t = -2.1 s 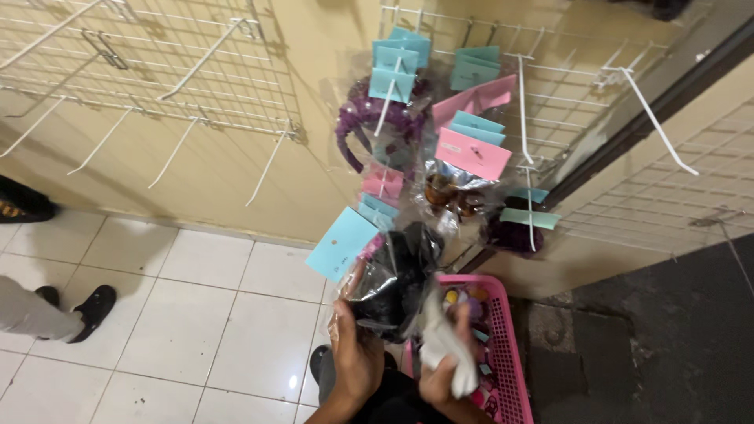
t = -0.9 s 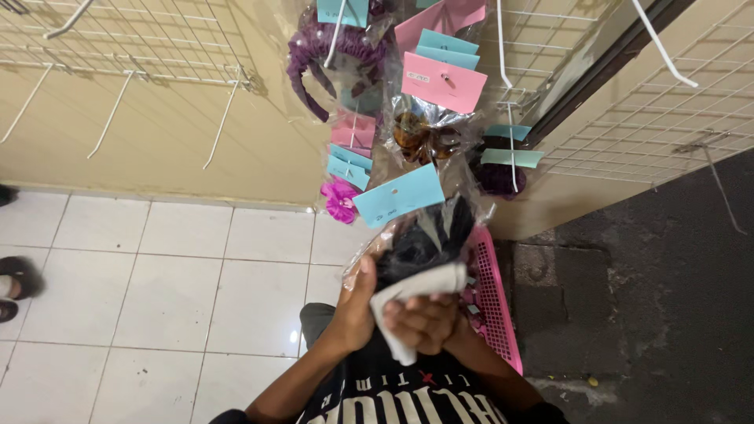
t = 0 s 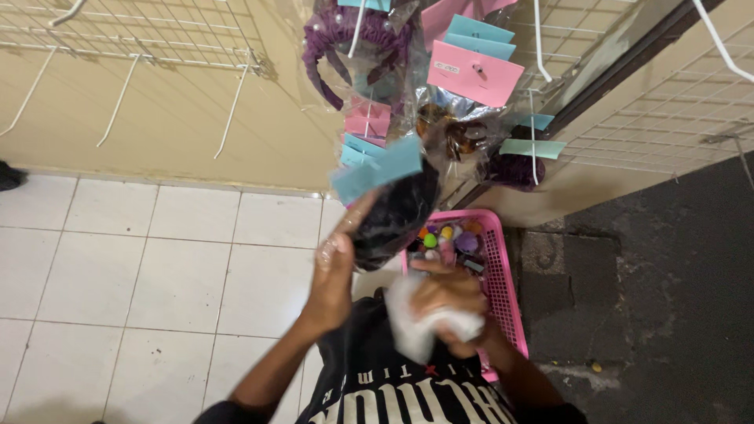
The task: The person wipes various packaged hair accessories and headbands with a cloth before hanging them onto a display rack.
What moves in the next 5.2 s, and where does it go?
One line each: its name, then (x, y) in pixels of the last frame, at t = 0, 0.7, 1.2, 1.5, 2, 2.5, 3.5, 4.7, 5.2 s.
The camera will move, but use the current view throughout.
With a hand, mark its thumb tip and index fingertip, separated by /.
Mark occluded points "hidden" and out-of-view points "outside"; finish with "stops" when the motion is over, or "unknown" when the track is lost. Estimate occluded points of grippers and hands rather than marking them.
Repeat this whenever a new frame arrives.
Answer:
white folded cloth: (422, 320) outside outside outside outside outside outside outside outside
bagged black fluffy hair accessory with blue tag: (391, 212) outside outside outside outside outside outside outside outside
right hand: (448, 319)/(430, 313) outside outside outside outside outside outside outside outside

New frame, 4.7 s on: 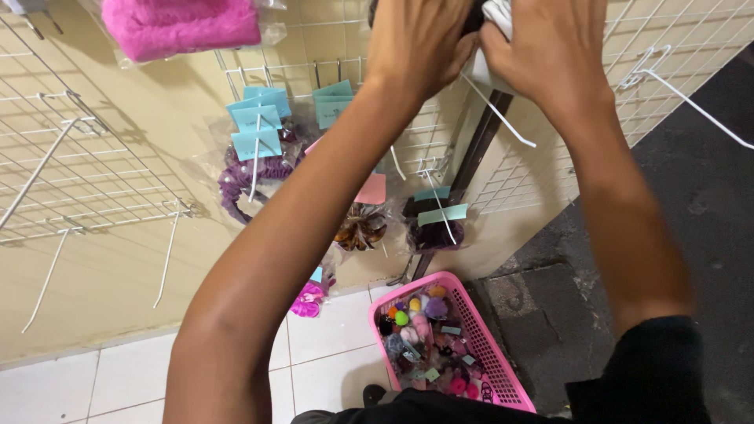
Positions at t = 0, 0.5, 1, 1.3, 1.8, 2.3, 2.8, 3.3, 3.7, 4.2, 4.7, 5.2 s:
white folded cloth: (489, 47) (488, 69) (634, 192) outside outside outside (431, 401) outside outside outside (301, 411) (363, 372)
bagged black fluffy hair accessory with blue tag: (471, 16) (465, 23) hidden hidden hidden hidden hidden hidden hidden (399, 41) stops
bagged black pearl headband with blue tag: hidden hidden hidden hidden hidden hidden (443, 381) outside outside (355, 411) (209, 383) (268, 351)
right hand: (505, 34)/(512, 8) (491, 31)/(504, 15) (676, 177)/(688, 162) outside/(558, 406) outside outside (442, 392)/(454, 390) outside outside (477, 423)/(457, 407) (292, 392)/(286, 378) (351, 326)/(346, 337)

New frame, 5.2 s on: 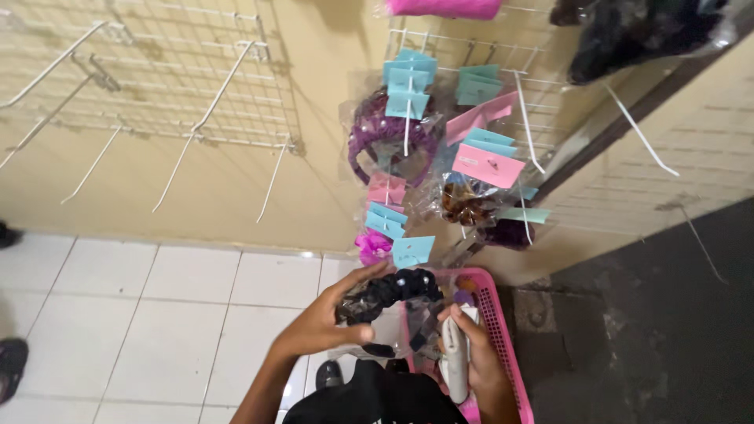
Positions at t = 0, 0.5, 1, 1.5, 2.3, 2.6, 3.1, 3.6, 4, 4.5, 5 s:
white folded cloth: (456, 357) (478, 281) (375, 250) (344, 258) (360, 260) (283, 275) (302, 317) (289, 262) (290, 282) (296, 333) (270, 346)
bagged black pearl headband with blue tag: (391, 309) (399, 312) (328, 280) (306, 277) (229, 212) (314, 229) (230, 238) (262, 303) (281, 298) (283, 272) (268, 269)
left hand: (371, 335)/(384, 265) (372, 310)/(373, 278) (308, 304)/(312, 262) (292, 284)/(311, 246) (153, 236)/(192, 188) (255, 296)/(284, 262) (164, 286)/(175, 234) (252, 325)/(253, 266) (276, 318)/(278, 263) (261, 328)/(264, 264) (218, 294)/(234, 252)
right hand: (456, 311)/(443, 319) (492, 277)/(481, 261) (353, 277)/(354, 272) (329, 276)/(337, 256) (346, 269)/(340, 257) (282, 311)/(266, 303) (308, 303)/(316, 286) (278, 275)/(299, 237) (240, 327)/(233, 331) (311, 308)/(309, 292) (249, 365)/(242, 365)

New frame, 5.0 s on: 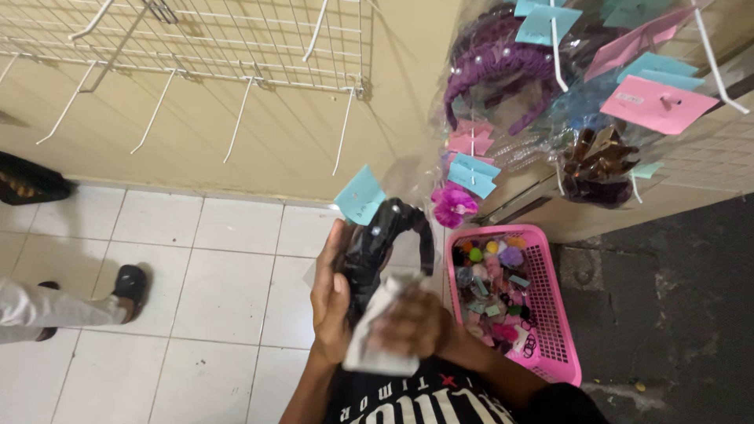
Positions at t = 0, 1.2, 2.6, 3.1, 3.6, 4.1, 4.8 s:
white folded cloth: (383, 327) (447, 265) (389, 329) (435, 234) (433, 263) (408, 316) (537, 265)
bagged black pearl headband with blue tag: (384, 250) (399, 282) (417, 252) (396, 265) (390, 251) (395, 231) (473, 219)
left hand: (338, 279)/(339, 228) (344, 268)/(339, 224) (364, 276)/(404, 236) (352, 278)/(378, 239) (327, 259)/(363, 219) (310, 249)/(334, 196) (441, 252)/(432, 205)
right hand: (360, 345)/(360, 349) (468, 304)/(447, 258) (373, 338)/(371, 348) (422, 258)/(430, 235) (423, 266)/(435, 249) (402, 318)/(405, 313) (536, 273)/(526, 249)

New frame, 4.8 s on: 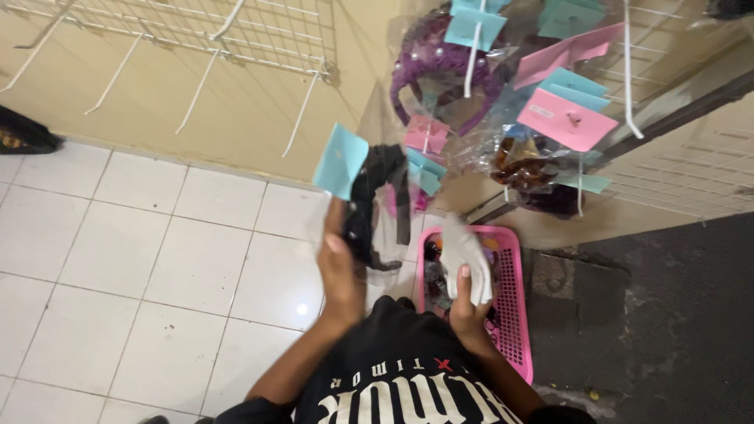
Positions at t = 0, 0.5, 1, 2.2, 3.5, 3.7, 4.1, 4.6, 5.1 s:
white folded cloth: (464, 261) (468, 290) (497, 230) (457, 265) (427, 156) (422, 171) (417, 209) (427, 288) outside
bagged black pearl headband with blue tag: (377, 206) (424, 255) (439, 215) (403, 130) (428, 72) (435, 88) (422, 83) stops
left hand: (330, 236)/(343, 188) (458, 305)/(398, 211) (432, 134)/(435, 111) (445, 68)/(413, 72) (422, 70)/(370, 8) (405, 91)/(378, 56) (421, 91)/(370, 34) (436, 175)/(388, 124) (358, 353)/(357, 338)
right hand: (461, 269)/(458, 245) (460, 283)/(460, 236) (495, 252)/(469, 239) (461, 263)/(475, 253) (424, 165)/(426, 124) (424, 175)/(425, 141) (414, 213)/(407, 185) (441, 278)/(435, 274) outside

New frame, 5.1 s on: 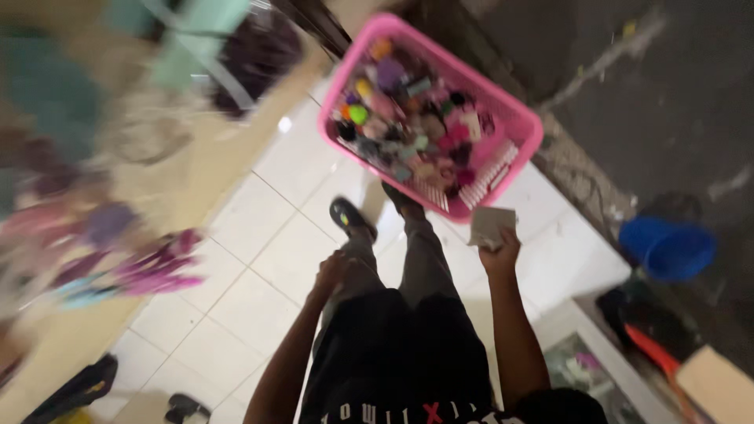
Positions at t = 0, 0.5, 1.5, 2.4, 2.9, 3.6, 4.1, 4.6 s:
white folded cloth: (491, 226) (456, 198) (431, 208) (469, 224) (283, 283) (255, 267) (269, 221) (193, 342)
small bagged hair accessory with green tag: (412, 159) (412, 159) (436, 132) (411, 246) (268, 246) outside outside outside
left hand: (366, 259)/(358, 246) (374, 223)/(368, 217) (398, 152)/(396, 149) (366, 214)/(374, 199) (281, 225)/(300, 195) (182, 336)/(194, 266) (221, 343)/(183, 291) outside
right hand: (507, 214)/(502, 200) (463, 162)/(451, 179) (442, 186)/(441, 179) (507, 214)/(482, 201) (296, 301)/(272, 283) (270, 285)/(256, 265) (278, 256)/(259, 238) (191, 370)/(142, 306)

